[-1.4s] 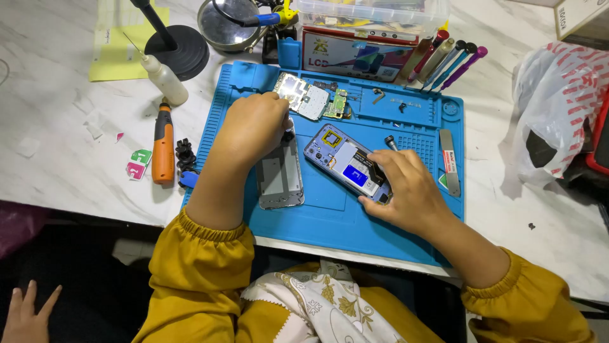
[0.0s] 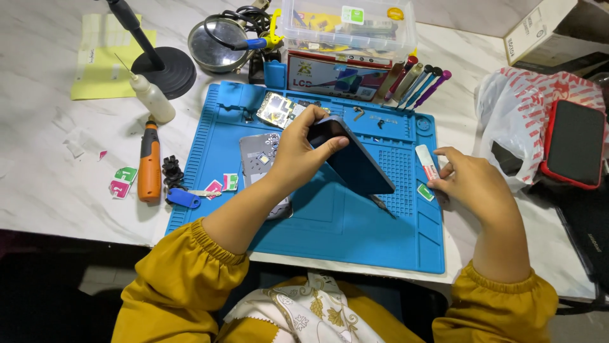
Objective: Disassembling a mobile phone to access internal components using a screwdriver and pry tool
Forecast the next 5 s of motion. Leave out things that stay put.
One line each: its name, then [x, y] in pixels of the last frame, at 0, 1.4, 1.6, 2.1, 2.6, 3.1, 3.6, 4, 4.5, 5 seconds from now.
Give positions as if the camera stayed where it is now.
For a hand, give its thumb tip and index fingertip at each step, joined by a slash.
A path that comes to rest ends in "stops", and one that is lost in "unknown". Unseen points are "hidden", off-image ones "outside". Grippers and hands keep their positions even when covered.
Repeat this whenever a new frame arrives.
opened blue smartphone: [352, 157] [348, 180] [345, 173] [347, 171] [344, 170] stops
flat metal pry tool with red and white label: [431, 172] [418, 171] [417, 172] [417, 174] [426, 166] [414, 170] [398, 175] [401, 182] [398, 189] [404, 183]
left hand: [346, 140]/[328, 129] [336, 164]/[355, 154] [331, 157]/[366, 150] [312, 153]/[371, 143] [330, 137]/[364, 116] [330, 139]/[363, 117] [330, 128]/[355, 115] [325, 125]/[348, 115] stops
right hand: [431, 184]/[436, 154] [377, 160]/[384, 159] [377, 159]/[383, 158] [375, 162]/[380, 161] [391, 149]/[396, 147] [380, 153]/[386, 154] [369, 155]/[374, 158] [373, 180]/[375, 179] [377, 192]/[377, 192] [371, 188]/[372, 187]

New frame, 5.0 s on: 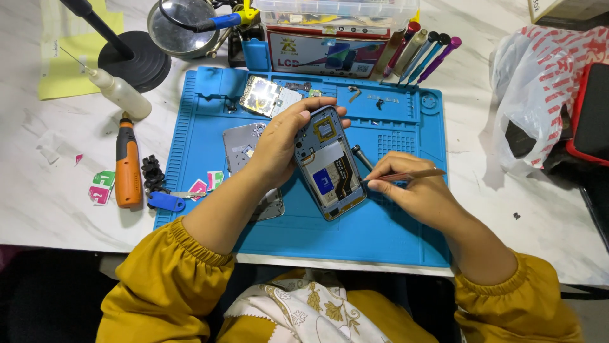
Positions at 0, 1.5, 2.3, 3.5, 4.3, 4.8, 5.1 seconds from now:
flat metal pry tool with red and white label: [403, 176] [398, 170] [403, 159] [392, 173] [392, 173] [392, 185] [376, 197]
right hand: [367, 182]/[368, 181] [364, 175]/[377, 178] [366, 171]/[381, 172] [361, 186]/[374, 186] [363, 186]/[376, 187] [375, 184]/[381, 190] [365, 187]/[369, 190]

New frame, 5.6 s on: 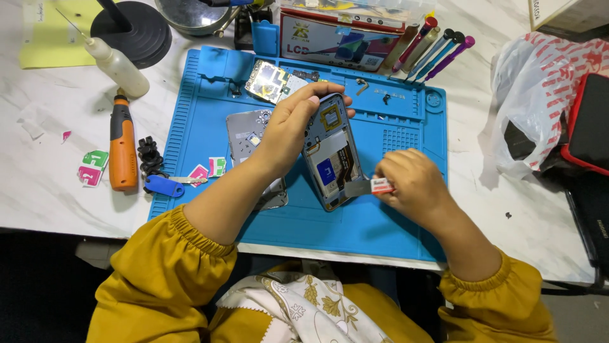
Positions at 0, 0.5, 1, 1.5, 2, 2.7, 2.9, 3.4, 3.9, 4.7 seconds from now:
opened blue smartphone: [332, 152] [329, 152] [336, 159] [320, 151] [320, 154] [317, 145] [320, 146] [321, 146] [321, 147] [323, 153]
flat metal pry tool with red and white label: [383, 186] [387, 187] [398, 188] [376, 190] [403, 155] [405, 95] [414, 93] [419, 99] [430, 98] [444, 112]
left hand: [317, 101]/[345, 90] [315, 101]/[343, 88] [314, 100]/[344, 90] [304, 95]/[330, 87] [309, 97]/[339, 94] [301, 89]/[329, 83] [303, 89]/[329, 82] [303, 88]/[330, 82] [305, 90]/[332, 82] [309, 95]/[346, 89]
right hand: [370, 182]/[381, 179] [371, 182]/[370, 178] [382, 196]/[384, 193] [352, 194]/[358, 181] [396, 149]/[403, 153] [399, 98]/[397, 96] [399, 98]/[407, 97] [415, 106]/[411, 98] [429, 106]/[424, 97] [417, 104]/[414, 102]

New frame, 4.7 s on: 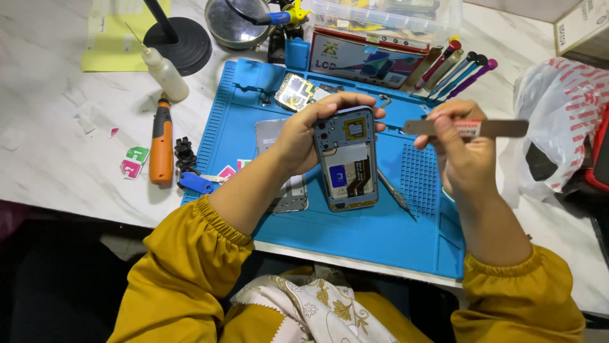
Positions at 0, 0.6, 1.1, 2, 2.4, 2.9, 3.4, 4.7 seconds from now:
opened blue smartphone: [347, 159] [347, 158] [344, 156] [344, 155] [344, 151] [342, 152] [342, 152] [336, 144]
flat metal pry tool with red and white label: [465, 128] [373, 177] [370, 182] [367, 194] [348, 215] [349, 211] [352, 217] [430, 121]
left hand: [338, 106]/[372, 102] [337, 112]/[374, 99] [336, 111]/[372, 99] [335, 111]/[369, 98] [333, 110]/[366, 96] [333, 109]/[366, 96] [333, 109]/[364, 96] [321, 89]/[348, 85]
right hand: [439, 120]/[436, 117] [347, 175]/[346, 171] [341, 179]/[338, 179] [347, 199]/[343, 202] [326, 198]/[331, 187] [339, 198]/[339, 198] [330, 194]/[332, 200] [442, 121]/[421, 109]

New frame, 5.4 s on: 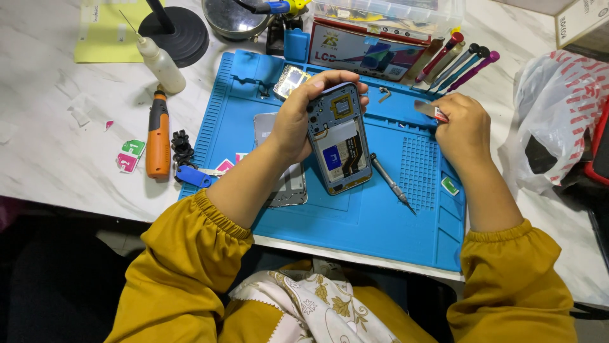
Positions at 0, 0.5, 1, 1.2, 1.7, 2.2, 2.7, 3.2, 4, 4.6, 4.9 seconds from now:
opened blue smartphone: [339, 139] [339, 139] [346, 142] [347, 142] [349, 144] [349, 145] [349, 145] [349, 144] [350, 142] [373, 182] [374, 182]
flat metal pry tool with red and white label: [441, 114] [440, 112] [445, 111] [444, 109] [443, 109] [449, 114] [448, 114] [463, 110] [485, 121] [442, 156] [437, 160]
left hand: [322, 84]/[355, 75] [322, 84]/[358, 75] [326, 93]/[377, 73] [325, 94]/[378, 74] [327, 97]/[382, 76] [327, 100]/[381, 78] [330, 101]/[382, 78] [331, 100]/[383, 77] [325, 88]/[360, 69] [348, 128]/[389, 114] [353, 131]/[392, 116]
right hand: [445, 109]/[431, 108] [443, 107]/[423, 102] [441, 111]/[438, 96] [441, 108]/[438, 113] [448, 116]/[438, 100] [441, 103]/[442, 103] [424, 112]/[442, 106] [429, 104]/[459, 116] [510, 97]/[453, 98] [414, 142]/[417, 137] [415, 145]/[420, 139]

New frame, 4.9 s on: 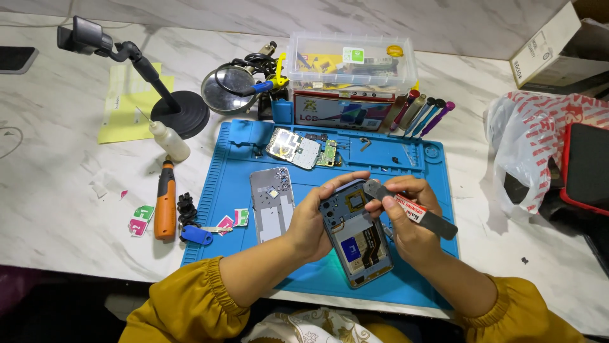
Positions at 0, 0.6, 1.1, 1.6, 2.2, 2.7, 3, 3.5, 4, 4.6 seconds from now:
flat metal pry tool with red and white label: [410, 209] [399, 212] [399, 219] [393, 230] [405, 224] [401, 228] [398, 228] [395, 233] [390, 232] [382, 239]
left hand: [332, 189]/[366, 172] [337, 192]/[362, 172] [339, 195]/[367, 174] [341, 192]/[372, 182] [342, 199]/[371, 180] [346, 199]/[375, 180] [341, 192]/[374, 180] [320, 187]/[377, 185] [315, 170]/[368, 179] [326, 172]/[377, 186]
right hand: [389, 197]/[393, 191] [385, 198]/[385, 196] [379, 204]/[381, 203] [374, 217]/[374, 214] [383, 205]/[385, 207] [377, 209]/[379, 209] [371, 210]/[371, 209] [362, 218]/[364, 215] [384, 217]/[362, 216] [373, 222]/[371, 227]

